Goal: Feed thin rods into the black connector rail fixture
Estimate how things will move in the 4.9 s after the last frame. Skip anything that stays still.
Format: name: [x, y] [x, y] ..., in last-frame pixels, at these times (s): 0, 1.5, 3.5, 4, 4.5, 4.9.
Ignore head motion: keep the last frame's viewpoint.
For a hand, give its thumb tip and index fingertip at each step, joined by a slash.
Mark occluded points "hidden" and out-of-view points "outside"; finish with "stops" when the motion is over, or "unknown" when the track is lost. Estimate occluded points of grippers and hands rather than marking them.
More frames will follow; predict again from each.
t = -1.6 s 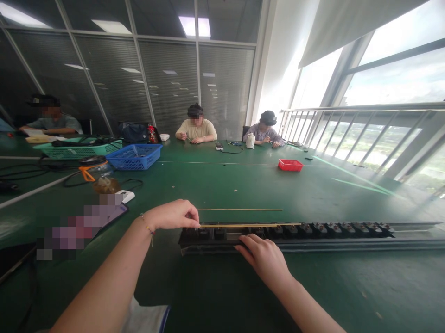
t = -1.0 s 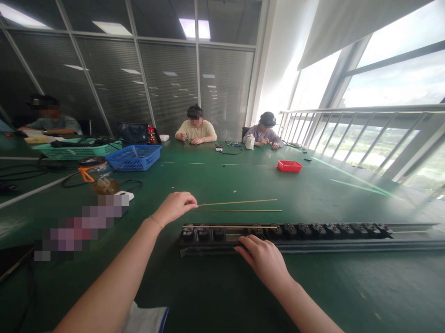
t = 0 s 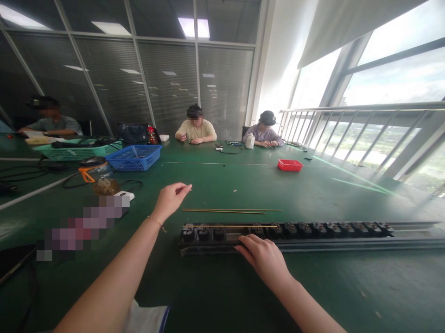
long black connector rail fixture: [306, 237] [306, 237] [380, 238] stops
long thin brass rod: [239, 210] [239, 210] [239, 210] [230, 211] [233, 211] [249, 193]
thin brass rod: [225, 212] [225, 212] [225, 212] [220, 211] [224, 211] [240, 196]
thin brass rod: [233, 226] [220, 211] [215, 212] [214, 212] [216, 212] [237, 199]
left hand: [193, 191]/[192, 195] [197, 211]/[193, 213] [181, 206]/[184, 206] [182, 207]/[184, 207] [181, 205]/[183, 206] [180, 203]/[182, 203]
right hand: [238, 245]/[238, 241] [239, 245]/[238, 240] [373, 239]/[361, 237] [226, 217]/[224, 211] [211, 223]/[212, 214] [261, 202]/[244, 191]

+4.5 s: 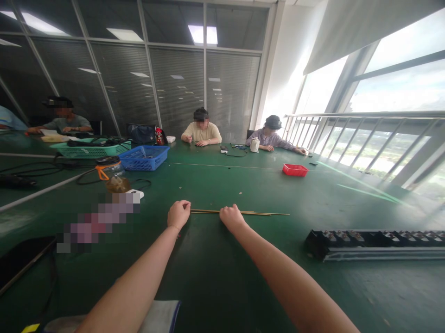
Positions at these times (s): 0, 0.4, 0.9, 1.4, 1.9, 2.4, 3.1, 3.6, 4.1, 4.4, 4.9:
long black connector rail fixture: [381, 245] [381, 245] [381, 245] [381, 245] [381, 245] [394, 245] [348, 240] [315, 238] stops
long thin brass rod: [241, 213] [258, 195] [380, 230] [377, 233] [380, 232] [380, 232] [380, 232] [380, 232] [380, 232] [255, 223] [253, 200]
thin brass rod: [231, 213] [248, 198] [370, 231] [368, 233] [242, 223] stops
thin brass rod: [222, 213] [245, 200] [365, 233] [363, 234] [240, 223] stops
left hand: [189, 205]/[191, 206] [189, 203]/[190, 202] [190, 203]/[191, 203] [190, 203]/[192, 203] [190, 203]/[192, 203] [191, 204]/[193, 203] [192, 204]/[194, 203] [196, 200]/[198, 199] [212, 222]/[210, 224] [214, 221]/[210, 223] [206, 200]/[206, 203]
right hand: [218, 223]/[219, 214] [269, 204]/[252, 193] [388, 245]/[364, 228] [384, 245]/[360, 229] [378, 248]/[361, 226] [369, 256]/[364, 246] [272, 244]/[280, 244] [236, 244]/[242, 242] [242, 242]/[243, 241] stops

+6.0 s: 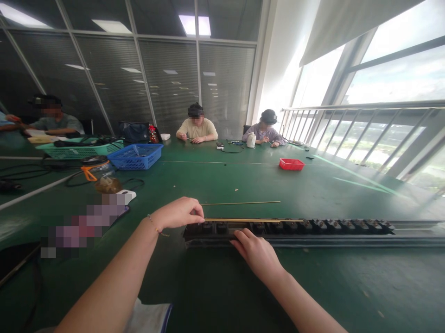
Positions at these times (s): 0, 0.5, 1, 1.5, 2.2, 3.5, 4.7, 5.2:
long black connector rail fixture: [307, 233] [307, 233] [307, 233] [307, 233] [307, 233] [331, 235] [385, 244] [369, 249]
thin brass rod: [240, 220] [241, 199] [229, 206] [227, 206] [227, 206] [227, 206] [227, 206] [222, 206]
thin brass rod: [234, 221] [234, 221] [234, 221] [239, 221] [225, 210] [219, 207] [219, 207] [215, 206]
left hand: [205, 221]/[202, 223] [200, 202]/[199, 205] [195, 206]/[196, 206] [202, 220]/[203, 222] [199, 210]/[199, 212] [195, 203]/[198, 200] [182, 203]/[185, 204] [183, 203]/[185, 204]
right hand: [235, 240]/[235, 236] [235, 240]/[235, 236] [234, 240]/[235, 236] [235, 240]/[235, 236] [235, 240]/[235, 236] [267, 241]/[266, 241] [381, 233]/[374, 231] [221, 213]/[221, 205]

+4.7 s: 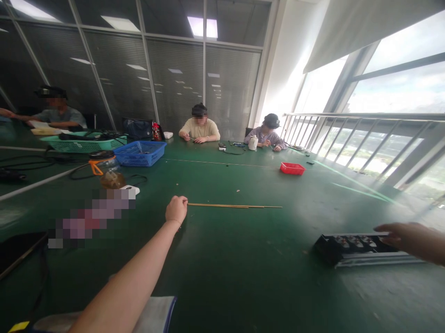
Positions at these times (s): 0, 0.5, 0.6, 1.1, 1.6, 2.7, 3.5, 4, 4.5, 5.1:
long black connector rail fixture: [381, 249] [370, 248] [370, 248] [370, 248] [370, 248] [370, 248] [370, 248] hidden hidden [318, 236]
long thin brass rod: [235, 206] [233, 206] [235, 207] [237, 203] [376, 214] [398, 236] [255, 219] stops
thin brass rod: [227, 206] [224, 206] [225, 206] [229, 205] [361, 216] [381, 237] stops
thin brass rod: [219, 206] [217, 206] [217, 206] [222, 203] [359, 219] [384, 239] [246, 219] stops
right hand: [378, 239]/[371, 236] [223, 213]/[224, 205] [216, 214]/[217, 206] [222, 211]/[222, 205] [370, 226]/[349, 210] [390, 257]/[370, 230] [391, 255]/[376, 229] unknown

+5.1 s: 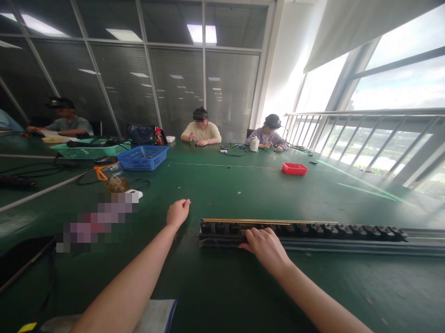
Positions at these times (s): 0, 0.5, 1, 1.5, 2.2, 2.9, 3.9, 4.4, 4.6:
long thin brass rod: [270, 221] [270, 221] [270, 221] [270, 221] [270, 221] [250, 203] [240, 206] stops
thin brass rod: [250, 222] [250, 222] [248, 218] [244, 198] [232, 207] stops
left hand: [190, 201]/[191, 205] [209, 214]/[208, 216] [211, 218]/[208, 220] [200, 202]/[201, 206] [210, 213]/[210, 216] [207, 204]/[206, 207] [197, 205]/[202, 207] [199, 207]/[203, 208] [200, 203]/[204, 203]
right hand: [242, 243]/[251, 241] [240, 244]/[239, 233] stops

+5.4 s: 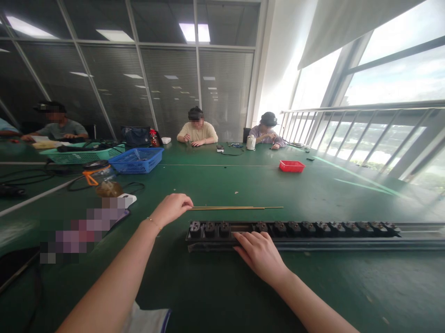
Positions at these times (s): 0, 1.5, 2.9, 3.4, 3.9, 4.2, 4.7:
long black connector rail fixture: [310, 236] [310, 238] [392, 254] [380, 258] stops
long thin brass rod: [238, 207] [238, 207] [238, 207] [238, 207] [234, 211] [253, 196] [406, 237]
thin brass rod: [228, 208] [228, 208] [228, 208] [228, 208] [225, 212] [244, 198] [393, 240]
thin brass rod: [222, 207] [218, 210] [218, 210] [218, 210] [217, 212] [240, 200] [387, 242]
left hand: [192, 206]/[193, 209] [195, 209]/[198, 211] [187, 204]/[190, 201] [184, 206]/[183, 203] stops
right hand: [238, 246]/[234, 235] [229, 244]/[236, 244] [407, 254]/[396, 235] [234, 216]/[230, 210] [213, 220]/[214, 211] [257, 204]/[243, 196] [411, 251]/[386, 234]

